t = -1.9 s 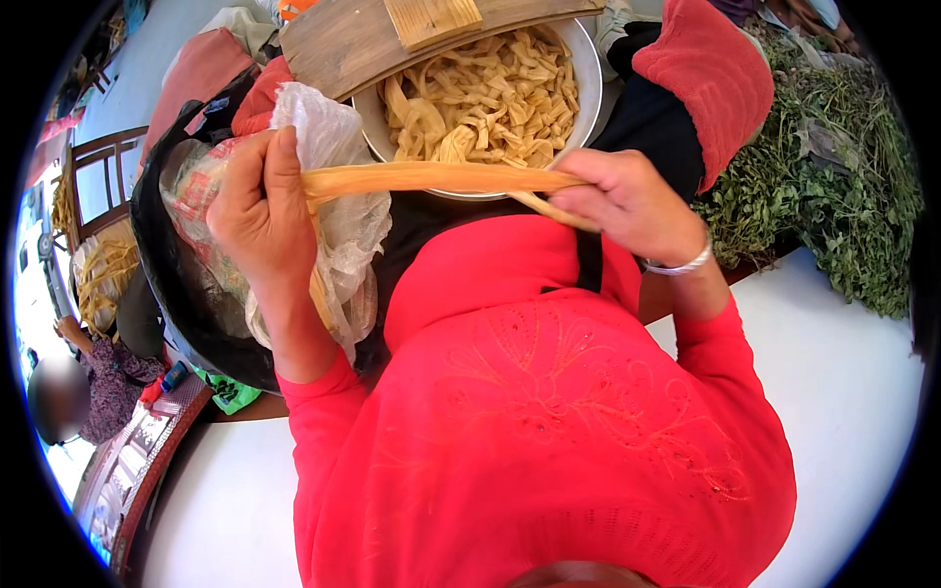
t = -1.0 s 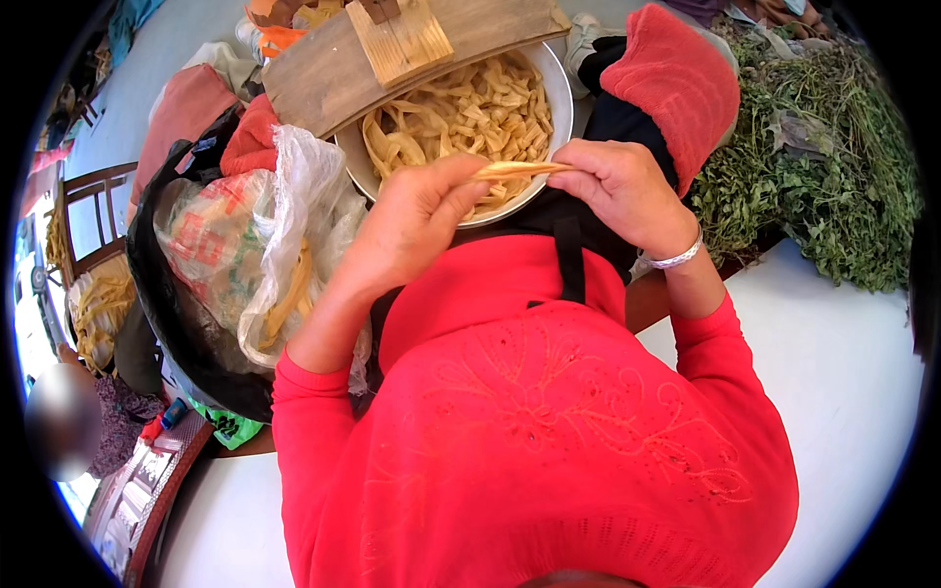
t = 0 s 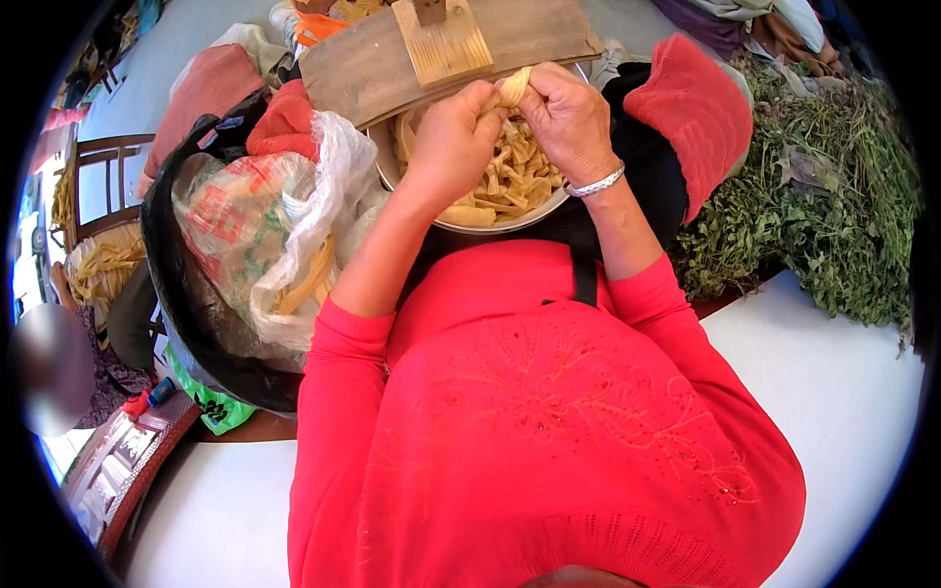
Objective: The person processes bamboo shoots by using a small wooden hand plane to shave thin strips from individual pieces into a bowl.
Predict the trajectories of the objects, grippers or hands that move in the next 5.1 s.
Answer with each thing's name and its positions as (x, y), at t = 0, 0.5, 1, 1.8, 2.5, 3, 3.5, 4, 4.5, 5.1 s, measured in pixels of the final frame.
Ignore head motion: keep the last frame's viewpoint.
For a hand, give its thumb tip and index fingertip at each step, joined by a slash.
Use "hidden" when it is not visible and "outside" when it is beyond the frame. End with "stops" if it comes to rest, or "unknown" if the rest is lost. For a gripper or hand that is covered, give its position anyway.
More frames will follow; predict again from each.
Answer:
long pale yellow strip: (512, 90) (512, 115) (475, 135) (448, 54) (482, 92) (509, 46) (501, 103) (495, 97) (478, 109) (456, 54)
left hand: (506, 113)/(506, 101) (521, 121)/(523, 94) (455, 156)/(451, 153) (418, 50)/(421, 52) (484, 77)/(493, 86) (522, 74)/(531, 61) (480, 112)/(486, 91) (487, 95)/(488, 95) (457, 131)/(454, 120) (427, 56)/(430, 58)
right hand: (510, 85)/(511, 83) (506, 122)/(492, 115) (510, 127)/(505, 103) (477, 38)/(473, 39) (476, 58)/(493, 67) (501, 41)/(486, 37) (491, 103)/(496, 120) (499, 104)/(494, 99) (514, 52)/(513, 23) (483, 45)/(478, 42)

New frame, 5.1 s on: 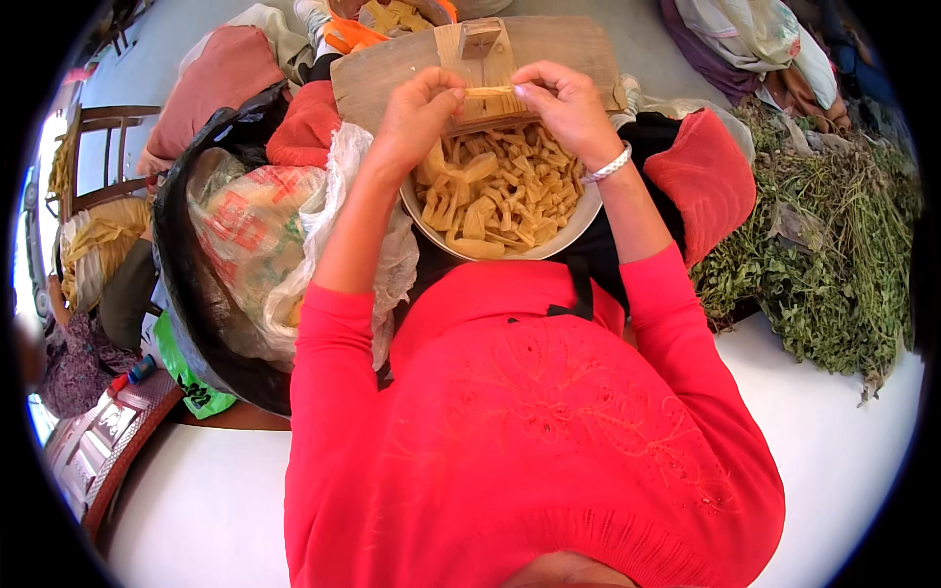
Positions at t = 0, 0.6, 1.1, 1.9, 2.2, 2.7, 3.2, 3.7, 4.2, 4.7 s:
long pale yellow strip: (490, 93) (505, 139) (530, 251) (527, 173) (528, 163) (500, 176) (517, 155) (489, 90) (516, 152) (533, 138)
left hand: (462, 91)/(464, 92) (508, 131)/(508, 135) (516, 175)/(520, 191) (516, 184)/(527, 159) (518, 162)/(522, 146) (480, 186)/(480, 180) (498, 154)/(492, 155) (464, 81)/(466, 85) (511, 152)/(515, 155) (535, 172)/(542, 146)
right hand: (517, 89)/(512, 83) (511, 131)/(516, 133) (523, 256)/(491, 249) (524, 160)/(512, 183) (524, 174)/(519, 168) (575, 137)/(565, 132) (539, 142)/(534, 140) (514, 83)/(514, 83) (516, 122)/(521, 128) (526, 140)/(512, 128)

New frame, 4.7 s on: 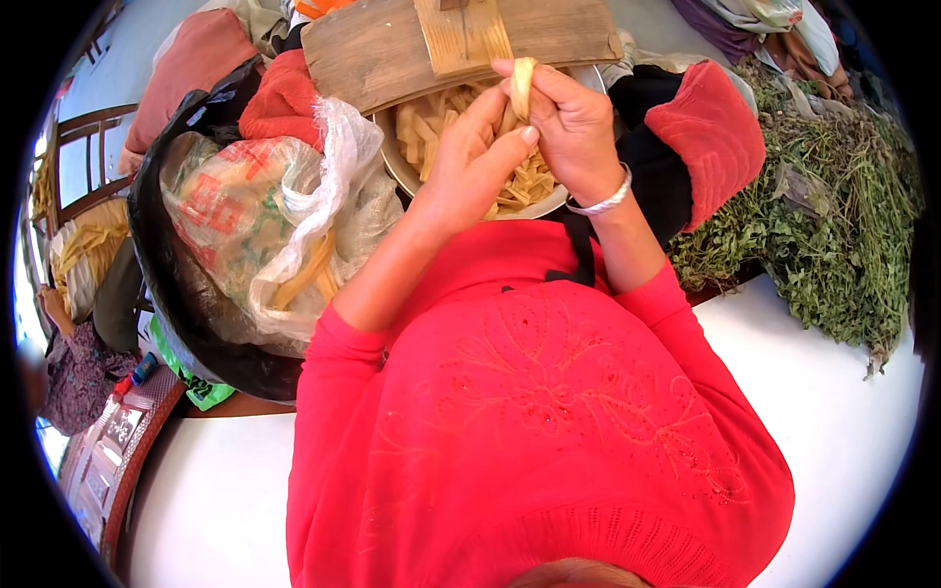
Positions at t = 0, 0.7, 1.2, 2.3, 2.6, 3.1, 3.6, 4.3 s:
long pale yellow strip: (522, 85) (511, 116) (489, 126) (479, 86) (487, 130) (516, 84) (511, 124) (479, 117)
left hand: (525, 121)/(532, 94) (515, 126)/(505, 116) (467, 150)/(465, 153) (463, 78)/(462, 80) (477, 81)/(467, 102) (523, 118)/(530, 112) (514, 128)/(513, 109) (472, 117)/(470, 115)
right hand: (514, 87)/(498, 75) (508, 123)/(499, 126) (533, 103)/(535, 72) (493, 71)/(500, 68) (504, 115)/(519, 130) (517, 84)/(516, 81) (511, 127)/(498, 127) (517, 83)/(512, 66)

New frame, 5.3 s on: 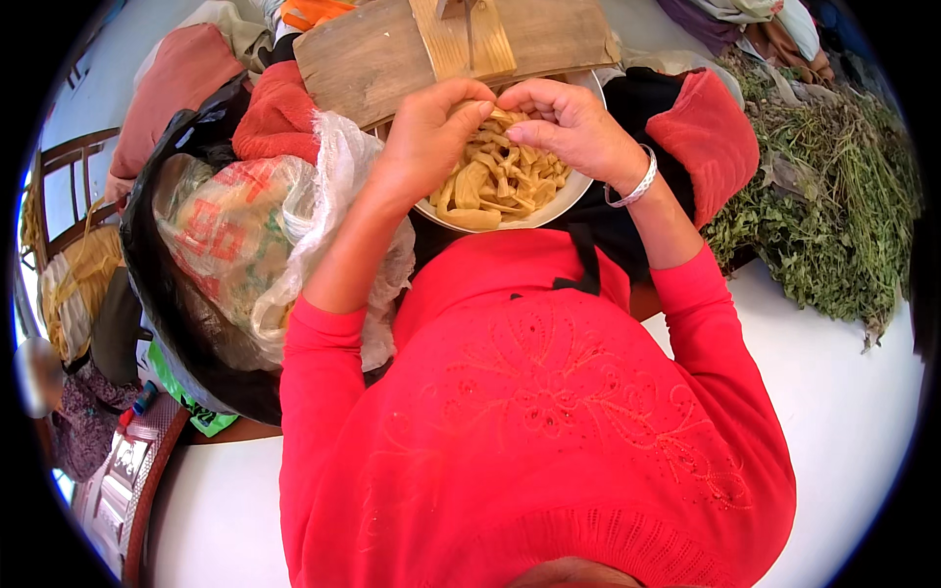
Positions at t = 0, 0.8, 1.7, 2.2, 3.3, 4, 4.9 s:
long pale yellow strip: (501, 113) (503, 115) (428, 65) (532, 188) (526, 116) (509, 120) (465, 52)
left hand: (482, 106)/(487, 102) (482, 105)/(482, 113) (414, 57)/(411, 64) (525, 158)/(509, 170) (521, 131)/(510, 116) (485, 141)/(474, 140) (430, 46)/(430, 51)
right hand: (509, 132)/(497, 107) (525, 106)/(518, 104) (513, 53)/(513, 49) (554, 191)/(574, 205) (521, 128)/(509, 123) (534, 115)/(541, 116) (497, 44)/(496, 46)

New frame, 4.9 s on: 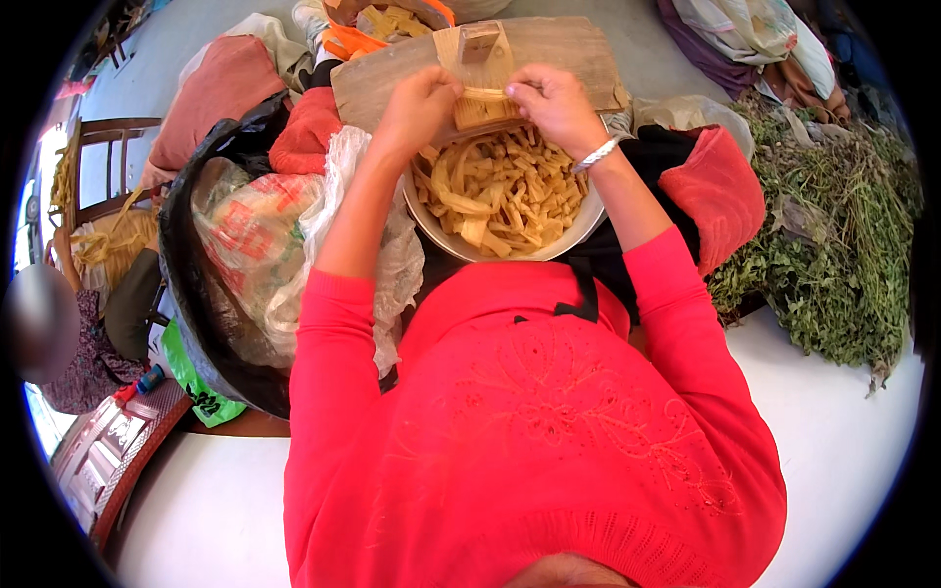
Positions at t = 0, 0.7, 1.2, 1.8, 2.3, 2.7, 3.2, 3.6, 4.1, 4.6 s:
long pale yellow strip: (484, 94) (533, 258) (539, 123) (529, 150) (498, 150) (504, 122) (457, 97) (512, 174) (543, 124) (529, 166)
left hand: (453, 87)/(453, 91) (531, 195)/(523, 200) (539, 156)/(545, 138) (527, 160)/(523, 145) (491, 172)/(491, 164) (481, 118)/(484, 120) (448, 89)/(439, 90) (501, 157)/(494, 168) (554, 163)/(560, 135) (517, 176)/(521, 160)
right hand: (512, 89)/(512, 90) (545, 236)/(565, 248) (534, 128)/(533, 119) (528, 161)/(519, 155) (542, 132)/(538, 112) (533, 115)/(526, 114) (530, 92)/(528, 86) (524, 148)/(544, 161) (541, 126)/(528, 107) (525, 160)/(506, 171)

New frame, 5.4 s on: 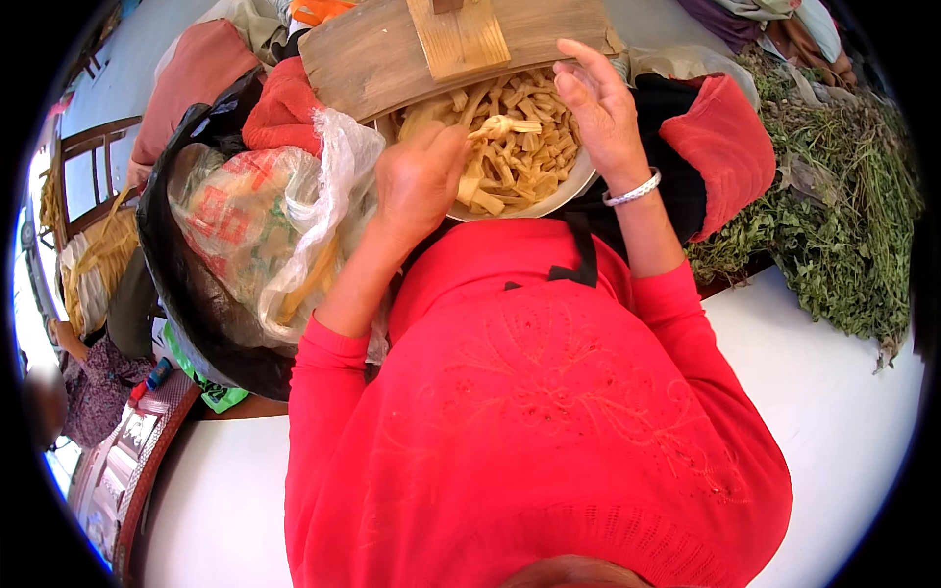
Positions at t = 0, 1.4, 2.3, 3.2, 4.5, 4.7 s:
long pale yellow strip: (497, 126) (502, 99) (523, 93) (502, 112) (442, 66) (476, 98)
left hand: (466, 142)/(463, 138) (483, 85)/(490, 93) (521, 122)/(527, 113) (474, 126)/(477, 130) (418, 58)/(416, 63) (484, 87)/(488, 91)
right hand: (547, 84)/(543, 62) (514, 73)/(522, 64) (524, 89)/(514, 74) (520, 93)/(520, 83) (511, 49)/(514, 43) (479, 74)/(496, 74)

